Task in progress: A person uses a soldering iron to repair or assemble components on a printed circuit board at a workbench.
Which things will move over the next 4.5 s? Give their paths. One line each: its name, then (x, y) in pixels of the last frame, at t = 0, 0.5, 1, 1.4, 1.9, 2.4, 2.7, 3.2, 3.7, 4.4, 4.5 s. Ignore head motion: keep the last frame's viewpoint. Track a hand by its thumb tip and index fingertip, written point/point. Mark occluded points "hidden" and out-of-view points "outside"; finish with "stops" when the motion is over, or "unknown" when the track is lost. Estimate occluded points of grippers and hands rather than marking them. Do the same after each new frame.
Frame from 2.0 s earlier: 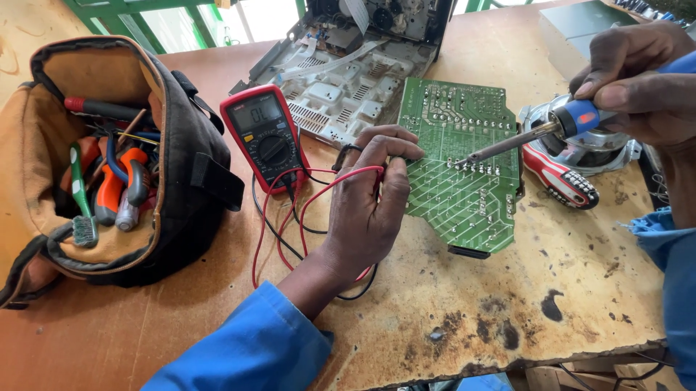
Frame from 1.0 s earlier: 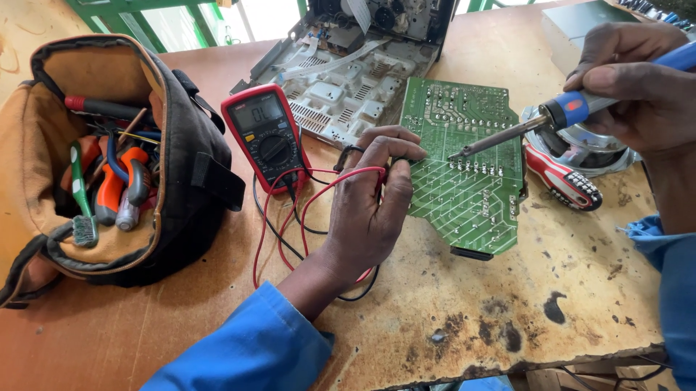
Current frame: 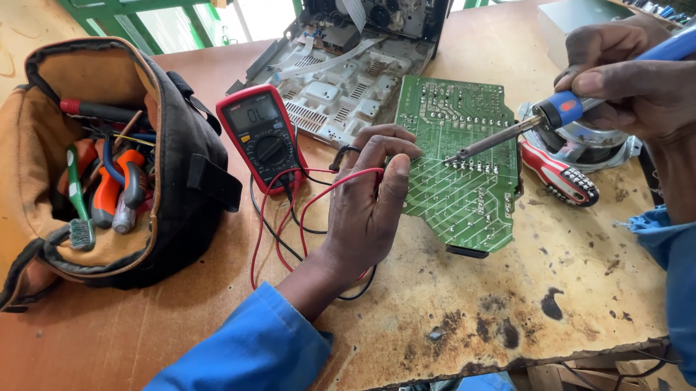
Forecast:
blue soldering iron: (560, 110) (560, 110) (562, 112) (588, 68) (546, 79) (541, 73) (543, 77) (541, 80) (543, 83) (552, 80) (549, 82)
right hand: (577, 83)/(572, 93) (578, 84)/(567, 90) (580, 84)/(571, 91) (614, 35)/(591, 42) (565, 44)/(569, 62) (556, 45)/(564, 61) (561, 51)/(570, 60) (562, 61)/(552, 59) (566, 69)/(563, 59) (572, 63)/(547, 55) (570, 64)/(548, 59)

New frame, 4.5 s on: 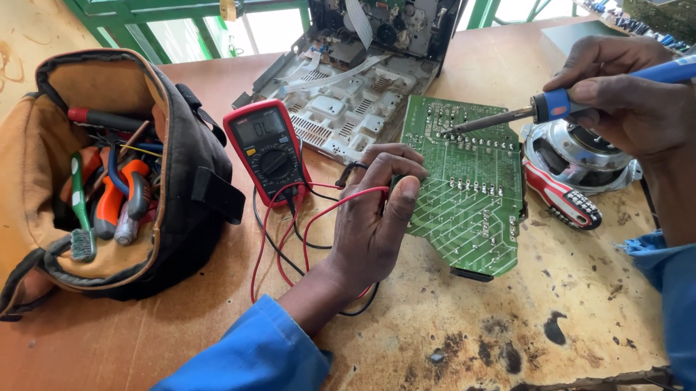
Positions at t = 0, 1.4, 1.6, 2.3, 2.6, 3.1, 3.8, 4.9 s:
blue soldering iron: (554, 105) (558, 110) (558, 110) (560, 108) (570, 103) (569, 108) (567, 105) (564, 104)
right hand: (575, 89)/(553, 83) (578, 95)/(557, 90) (578, 99)/(558, 91) (582, 91)/(559, 85) (596, 83)/(573, 77) (592, 88)/(569, 84) (593, 81)/(568, 83) (587, 83)/(563, 83)

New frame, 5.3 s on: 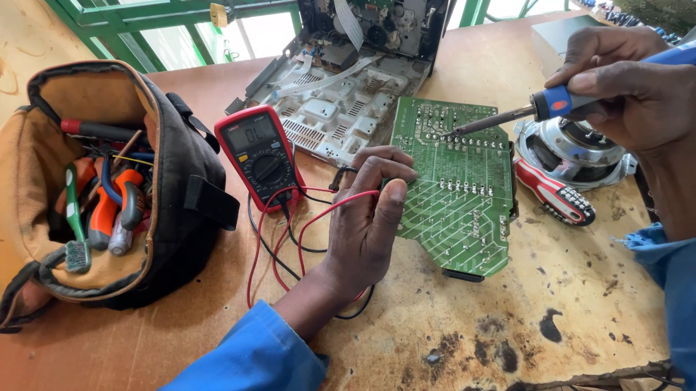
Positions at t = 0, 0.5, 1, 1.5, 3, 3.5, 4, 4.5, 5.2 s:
blue soldering iron: (555, 102) (575, 93) (566, 101) (563, 102) (565, 100) (565, 102) (564, 110) (564, 134) (563, 131)
red and black multimeter test leads: (322, 212) (322, 213) (322, 212) (321, 212) (327, 211) (334, 203) (342, 195) stops
right hand: (574, 81)/(553, 79) (602, 67)/(577, 65) (589, 76)/(563, 80) (588, 78)/(562, 79) (592, 82)/(568, 75) (589, 75)/(565, 80) (588, 81)/(560, 86) (583, 124)/(574, 116) (579, 115)/(581, 108)

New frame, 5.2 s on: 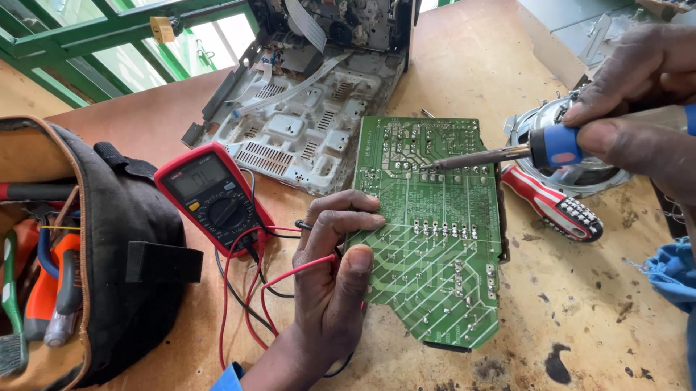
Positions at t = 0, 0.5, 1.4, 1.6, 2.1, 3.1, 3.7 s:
blue soldering iron: (558, 147) (566, 137) (570, 132) (570, 132) (572, 127) (591, 75) (574, 102)
red and black multimeter test leads: (289, 272) (290, 271) (289, 269) (289, 270) (285, 263) (291, 214) (262, 227)
left hand: (356, 252)/(379, 227) (357, 253)/(381, 229) (359, 254)/(381, 226) (357, 253)/(380, 227) (356, 247)/(377, 224) (320, 236)/(327, 196) (308, 225)/(306, 240)
right hand: (576, 130)/(578, 116) (590, 119)/(591, 101) (601, 104)/(590, 95) (599, 107)/(587, 96) (599, 99)/(583, 95) (608, 87)/(625, 54) (608, 72)/(592, 70)

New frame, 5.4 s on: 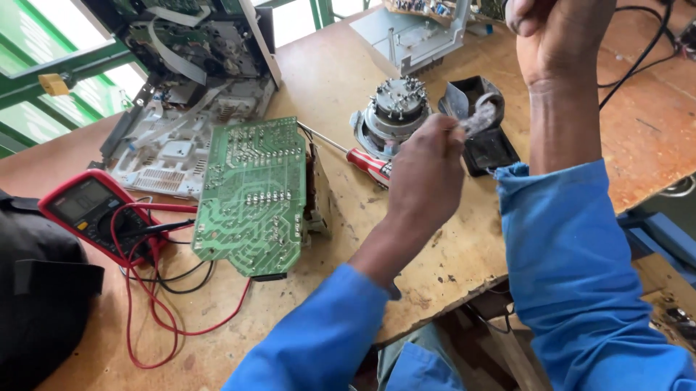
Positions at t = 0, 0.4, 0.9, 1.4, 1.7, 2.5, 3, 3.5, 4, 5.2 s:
blue soldering iron: hidden outside (214, 50) (246, 56) (247, 52) (248, 82) (243, 77) (245, 88) (270, 57) (248, 63)
bundle of solder wire: (478, 116) (340, 97) (171, 97) (221, 131) (226, 141) (218, 156) (212, 158) (213, 162) (221, 171) (191, 173)
left hand: (455, 135)/(461, 136) (341, 128)/(356, 130) (176, 124)/(200, 113) (217, 154)/(220, 142) (215, 158)/(214, 156) (191, 164)/(195, 116) (192, 147)/(208, 145) (188, 137)/(205, 149) (212, 148)/(223, 160) (199, 159)/(210, 158)
right hand: outside (381, 43)/outside (223, 134)/(219, 58) (240, 133)/(250, 65) (246, 127)/(252, 67) (239, 155)/(255, 96) (244, 146)/(251, 95) (246, 159)/(252, 99) (258, 133)/(275, 70) (243, 152)/(254, 86)

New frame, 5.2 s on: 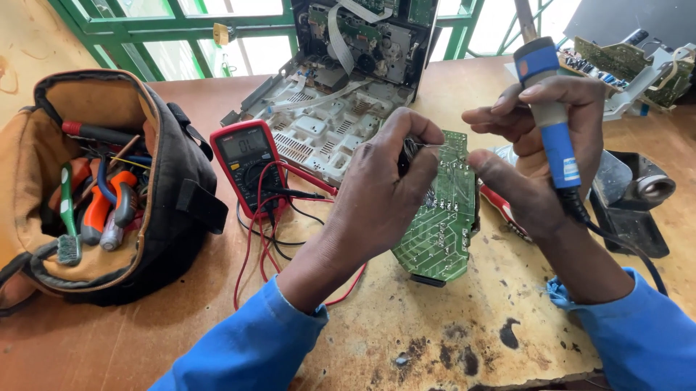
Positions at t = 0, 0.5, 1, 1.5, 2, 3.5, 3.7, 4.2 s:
blue soldering iron: (542, 76) (520, 88) (510, 90) (521, 86) (494, 90) (510, 142) stops
bundle of solder wire: (413, 157) (418, 152) (421, 153) (427, 155) (393, 157) (358, 185) stops
left hand: (435, 148)/(436, 149) (446, 150)/(444, 155) (413, 158)/(424, 146) (383, 164)/(424, 146) (433, 157)/(411, 163) (384, 176)/(375, 185) stops
right hand: (473, 154)/(529, 99) (460, 158)/(516, 119) (462, 167)/(514, 119) (461, 154)/(518, 111) (464, 156)/(499, 106) (520, 114)/(520, 124) stops

